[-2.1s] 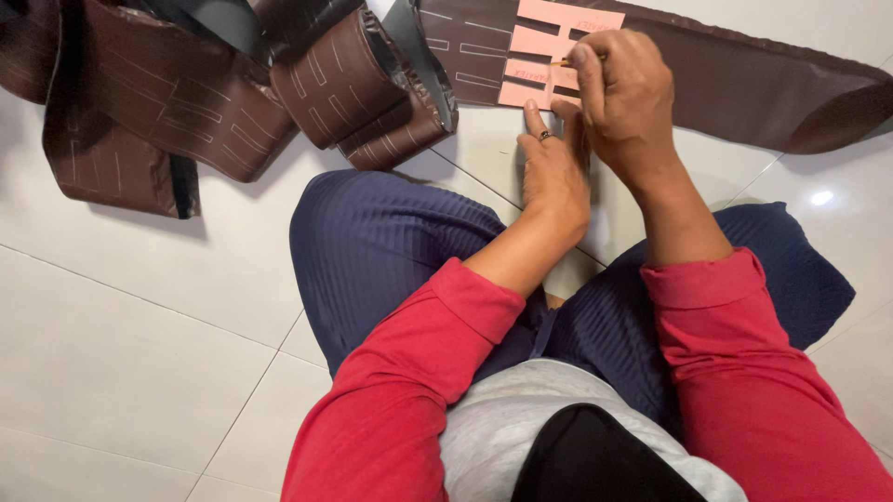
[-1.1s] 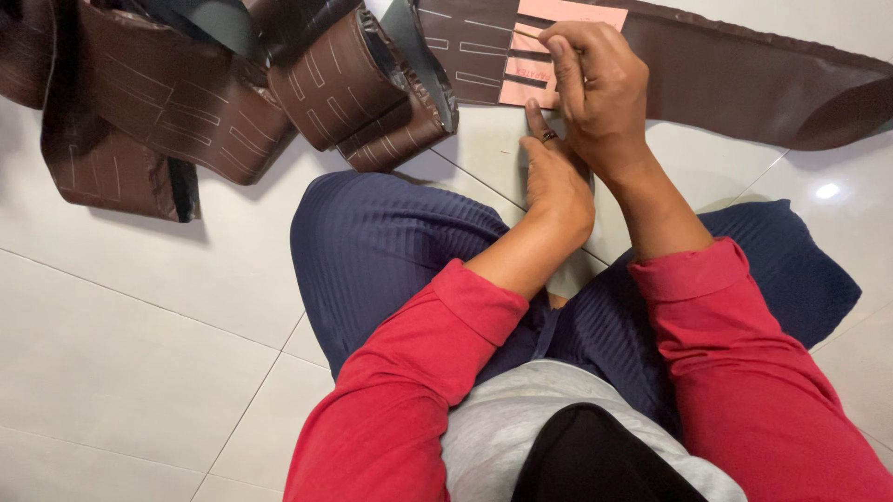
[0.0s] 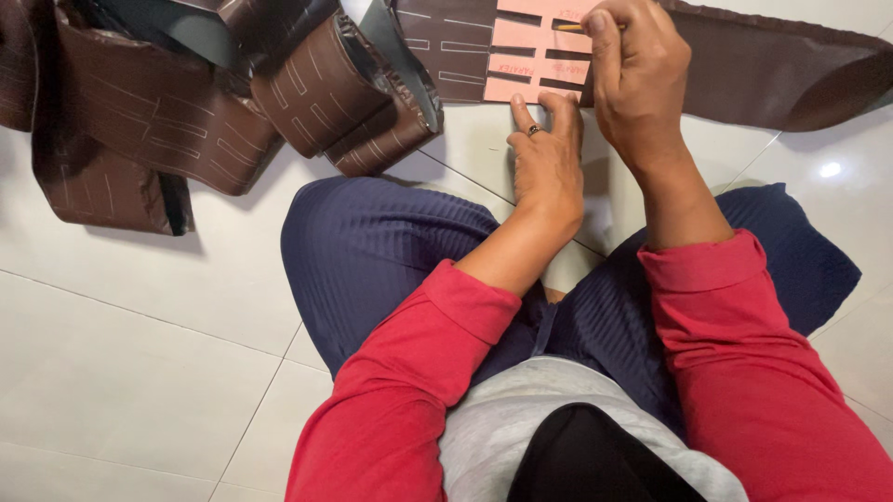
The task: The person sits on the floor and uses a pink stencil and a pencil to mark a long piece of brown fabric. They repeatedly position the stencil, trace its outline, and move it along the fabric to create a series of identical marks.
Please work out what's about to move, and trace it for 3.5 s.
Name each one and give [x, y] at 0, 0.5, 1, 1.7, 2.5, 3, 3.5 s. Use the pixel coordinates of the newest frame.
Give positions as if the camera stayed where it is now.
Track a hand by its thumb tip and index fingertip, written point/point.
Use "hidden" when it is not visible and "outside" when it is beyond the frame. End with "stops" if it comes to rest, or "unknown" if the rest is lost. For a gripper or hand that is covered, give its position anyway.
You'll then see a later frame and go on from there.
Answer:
thin pencil: [573, 27] [609, 34] [602, 48] [569, 47] [599, 56] [591, 77] [552, 76]
left hand: [554, 141]/[564, 80] [546, 146]/[561, 89] [540, 151]/[559, 89] stops
right hand: [606, 16]/[597, 28] [643, 29]/[630, 39] [636, 39]/[624, 50] [596, 36]/[592, 47] [629, 53]/[621, 61] [614, 69]/[613, 80] [576, 77]/[574, 82]

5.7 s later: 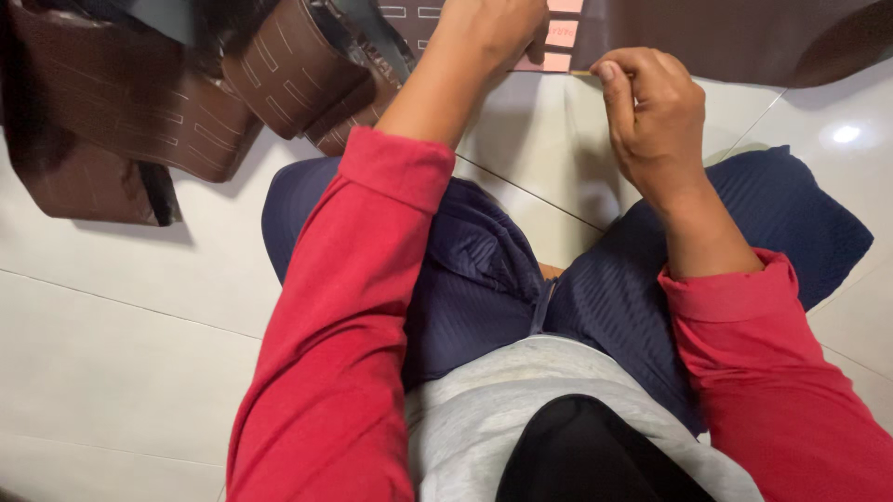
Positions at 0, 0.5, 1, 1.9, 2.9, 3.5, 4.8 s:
pink slotted stencil: [555, 31] [555, 31] [555, 31] [555, 31] outside [768, 42] [581, 10]
long brown fabric strip: [402, 31] [502, 34] [558, 36] hidden [510, 15] stops

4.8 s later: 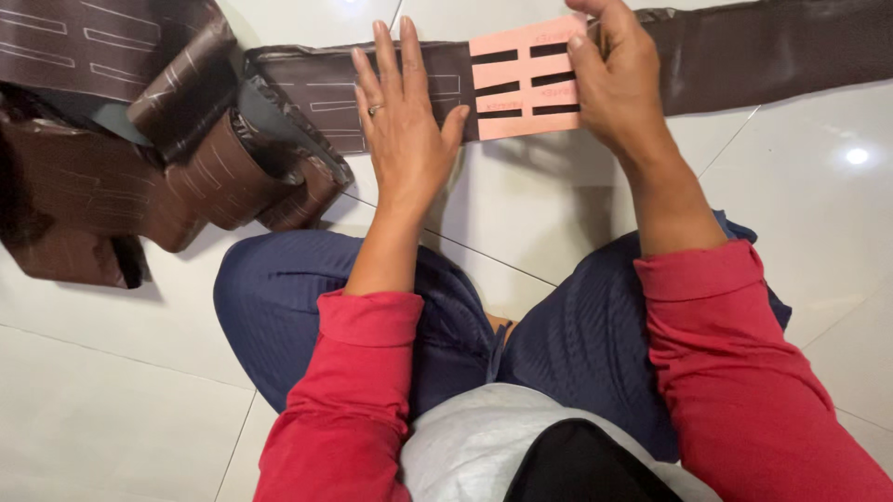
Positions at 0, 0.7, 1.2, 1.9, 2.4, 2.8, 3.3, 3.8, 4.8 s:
left hand: [463, 112]/[397, 28] [473, 123]/[412, 36] [473, 129]/[410, 38] [470, 131]/[407, 38] [475, 138]/[410, 39] [476, 141]/[409, 39] [474, 134]/[411, 39] [469, 129]/[412, 38] [471, 146]/[411, 39]
right hand: [580, 39]/[577, 4] [570, 42]/[582, 43] [597, 48]/[602, 45] [572, 96]/[592, 87] [574, 101]/[599, 85] [576, 103]/[601, 86] [574, 96]/[599, 89] stops

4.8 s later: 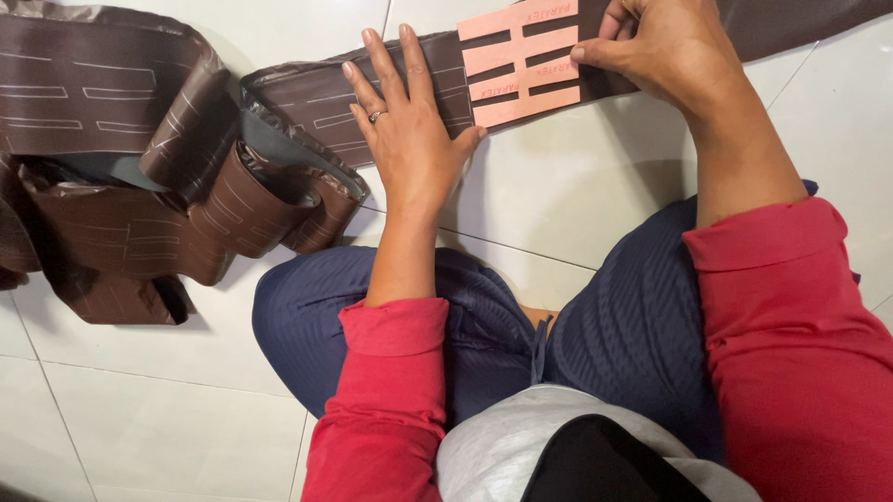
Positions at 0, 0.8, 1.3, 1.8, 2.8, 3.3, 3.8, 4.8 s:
thin pencil: hidden hidden hidden hidden [602, 4] hidden hidden [513, 89]
left hand: [479, 129]/[400, 28] [471, 122]/[395, 27] [468, 124]/[391, 29] [457, 125]/[386, 24] [507, 159]/[511, 94] [525, 174]/[541, 106] [546, 173]/[547, 101] [560, 174]/[562, 110]
right hand: [581, 54]/[612, 50] [575, 57]/[607, 55] [617, 6]/[631, 12] [630, 9]/[643, 9] [535, 21]/[570, 4] unknown

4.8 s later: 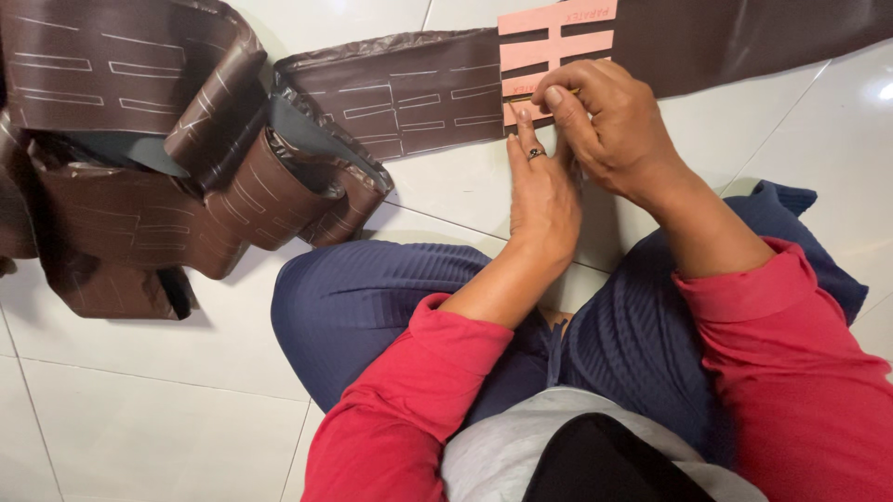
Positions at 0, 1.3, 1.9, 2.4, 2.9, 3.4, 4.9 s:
thin pencil: [530, 100] [522, 78] [580, 64] [622, 58] [606, 92] [599, 87] [522, 122]
left hand: [564, 184]/[568, 123] [566, 184]/[567, 133] [569, 185]/[571, 107] [565, 189]/[564, 109] [564, 193]/[558, 111] [564, 194]/[557, 110] [519, 86]/[528, 88]
right hand: [554, 91]/[550, 93] [551, 77]/[545, 77] [611, 54]/[604, 68] [657, 46]/[642, 61] [635, 80]/[628, 89] [624, 80]/[618, 88] [546, 139]/[536, 125]

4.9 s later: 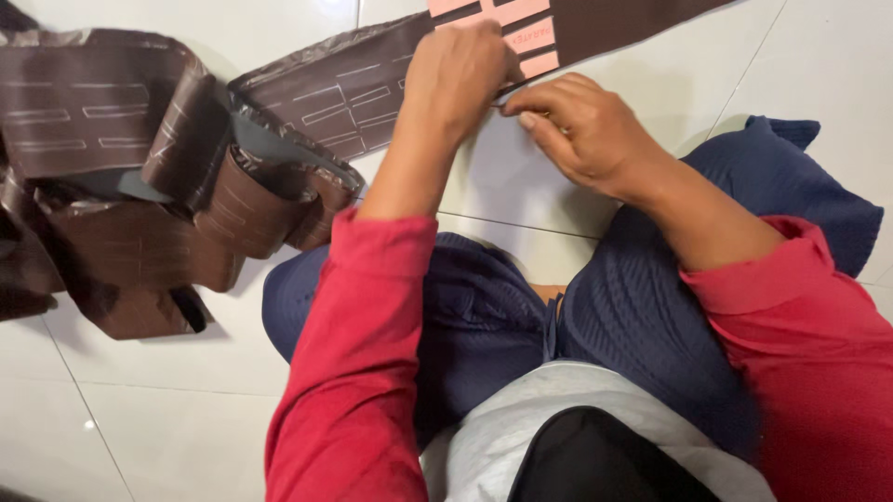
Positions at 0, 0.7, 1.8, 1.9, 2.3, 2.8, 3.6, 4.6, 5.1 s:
pink slotted stencil: [513, 31] [513, 31] [516, 146] [515, 149] [515, 149] [507, 140] [478, 31] [468, 42] [466, 41]
thin pencil: [501, 106] [582, 52] hidden hidden hidden hidden hidden hidden hidden
long brown fabric strip: [374, 84] [374, 84] [382, 67] [380, 61] [298, 94] [290, 108] stops
left hand: [499, 71]/[509, 71] [493, 67]/[512, 69] [453, 141]/[415, 69] [436, 145]/[397, 64] [353, 146]/[290, 98] [468, 122]/[449, 99] [411, 91]/[352, 23] [415, 102]/[345, 33] [427, 97]/[344, 33]
right hand: [527, 119]/[516, 107] [610, 51]/[599, 54] [527, 131]/[523, 98] [526, 124]/[524, 95] [517, 138]/[510, 106] [510, 113]/[512, 91] [502, 22]/[509, 6] [496, 36]/[509, 16] [497, 36]/[504, 16]

